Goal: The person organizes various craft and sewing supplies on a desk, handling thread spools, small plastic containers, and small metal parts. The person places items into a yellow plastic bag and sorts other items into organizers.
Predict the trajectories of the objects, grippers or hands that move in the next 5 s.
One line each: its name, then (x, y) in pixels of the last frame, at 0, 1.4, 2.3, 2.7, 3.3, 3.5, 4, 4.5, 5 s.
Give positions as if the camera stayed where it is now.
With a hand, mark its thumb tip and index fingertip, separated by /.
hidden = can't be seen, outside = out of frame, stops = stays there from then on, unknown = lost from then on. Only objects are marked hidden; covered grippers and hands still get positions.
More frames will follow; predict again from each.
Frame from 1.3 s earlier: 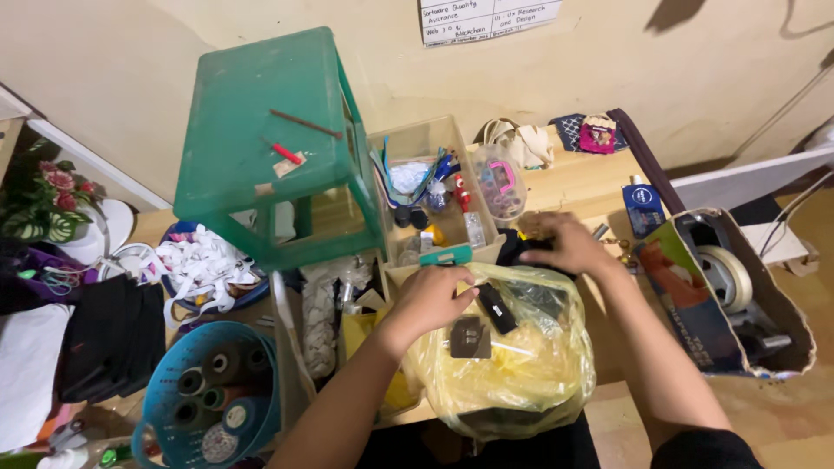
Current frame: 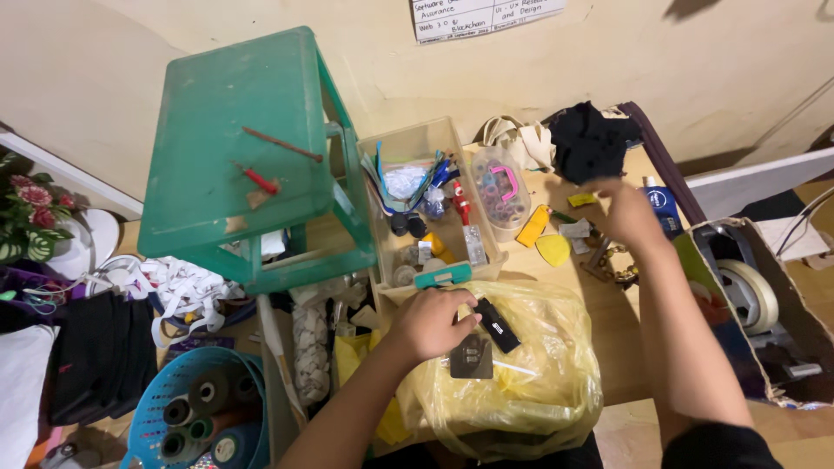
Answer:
small white packet: (576, 232) (575, 256) (452, 228) (417, 245) (422, 241) stops
gold and dark beaded bracelet: (618, 267) (618, 267) (618, 267) (618, 267) (618, 267) (618, 267) (618, 267) (618, 267) (600, 299)
right hand: (586, 214)/(588, 192) (571, 250)/(585, 238) (464, 230)/(448, 208) (422, 230)/(426, 206) (591, 350)/(593, 338) (617, 332)/(606, 333) (512, 349)/(516, 332) (615, 293)/(625, 271) (597, 311)/(602, 300)

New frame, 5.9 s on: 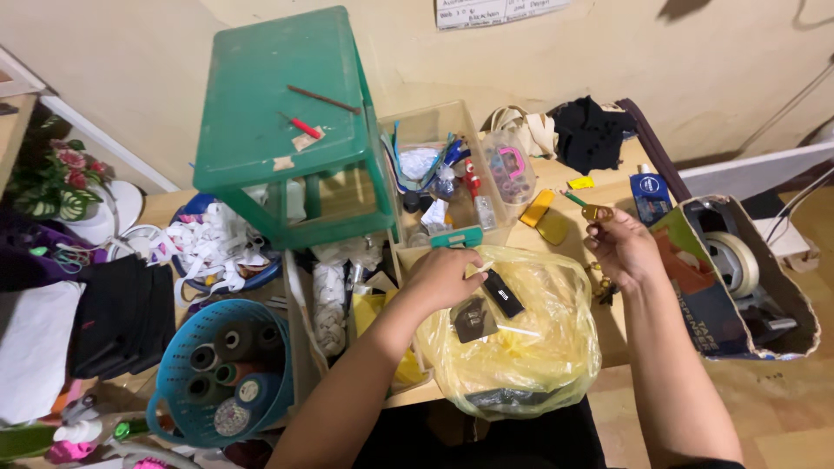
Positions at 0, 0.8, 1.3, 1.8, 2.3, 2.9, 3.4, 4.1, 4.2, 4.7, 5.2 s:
small gold metal ring: (597, 214) (233, 263) (9, 179) outside hidden hidden hidden hidden hidden hidden hidden
thin green stick: (576, 199) (576, 199) (576, 199) (576, 199) (576, 199) (576, 199) (585, 204) (546, 240) (527, 256) (513, 262) (508, 246)
left hand: (485, 278)/(480, 265) (214, 277)/(219, 274) outside (29, 337)/(26, 333) (169, 307)/(168, 295) (486, 266)/(481, 247) (499, 263)/(497, 248) (503, 256)/(502, 220) (510, 260)/(511, 223) (514, 275)/(512, 267) (503, 248)/(510, 259)
right hand: (601, 217)/(600, 219) (248, 253)/(241, 221) (15, 173)/(18, 173) outside (184, 233)/(171, 219) (622, 236)/(622, 229) (607, 209)/(605, 203) (560, 257)/(555, 249) (540, 270)/(533, 262) (518, 267)/(527, 241) (575, 241)/(569, 247)

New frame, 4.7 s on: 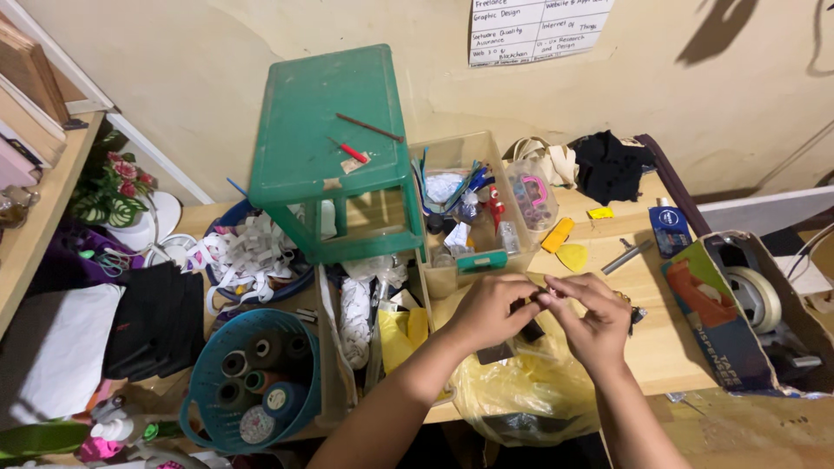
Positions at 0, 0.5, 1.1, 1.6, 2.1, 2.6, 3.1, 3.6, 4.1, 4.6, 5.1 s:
thin green stick: (542, 294) (536, 278) (528, 266) (516, 265) (520, 271) (548, 286) (546, 283) (542, 283) (536, 284) (529, 287) (538, 303)
left hand: (541, 308)/(540, 299) (531, 279)/(537, 290) (518, 268)/(526, 286) (509, 263)/(519, 280) (513, 276)/(515, 283) (542, 291)/(540, 296) (539, 284)/(535, 298) (540, 292)/(536, 295) (536, 290)/(531, 291) (525, 283)/(521, 303) (540, 296)/(541, 317)
right hand: (546, 299)/(555, 274) (602, 275)/(596, 281) (558, 297)/(550, 299) (534, 298)/(531, 306) (516, 313)/(529, 318) (555, 293)/(553, 281) (559, 289)/(554, 285) (556, 284)/(552, 280) (556, 285)/(553, 280) (574, 279)/(575, 273) (597, 267)/(596, 260)

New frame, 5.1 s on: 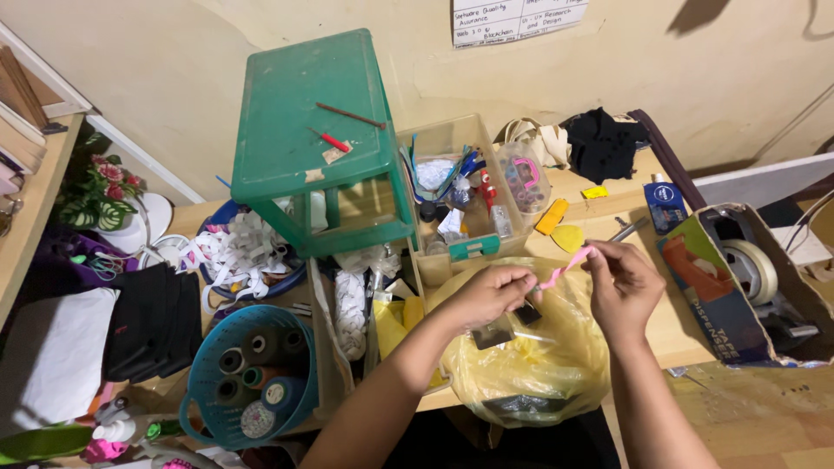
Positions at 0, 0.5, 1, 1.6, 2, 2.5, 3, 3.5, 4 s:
thin green stick: (533, 288) (517, 266) (507, 254) (496, 241) (490, 246) (476, 241) (482, 245) (470, 259) (509, 263)
pink tape strip: (564, 268) (569, 257) (573, 246) (573, 241) (575, 240) (571, 241) (652, 250) (533, 310) (519, 352)
left hand: (536, 281)/(538, 302) (516, 258)/(522, 267) (507, 247)/(519, 259) (491, 235)/(503, 252) (486, 232)/(500, 249) (489, 238)/(494, 239) (482, 235)/(490, 243) (476, 233)/(485, 241) (507, 241)/(507, 235)
right hand: (592, 249)/(592, 242) (614, 253)/(613, 249) (627, 248)/(626, 244) (632, 247)/(633, 244) (643, 246)/(641, 243) (645, 246)/(645, 244) (661, 248)/(663, 247) (547, 304)/(531, 292) (526, 274)/(522, 254)

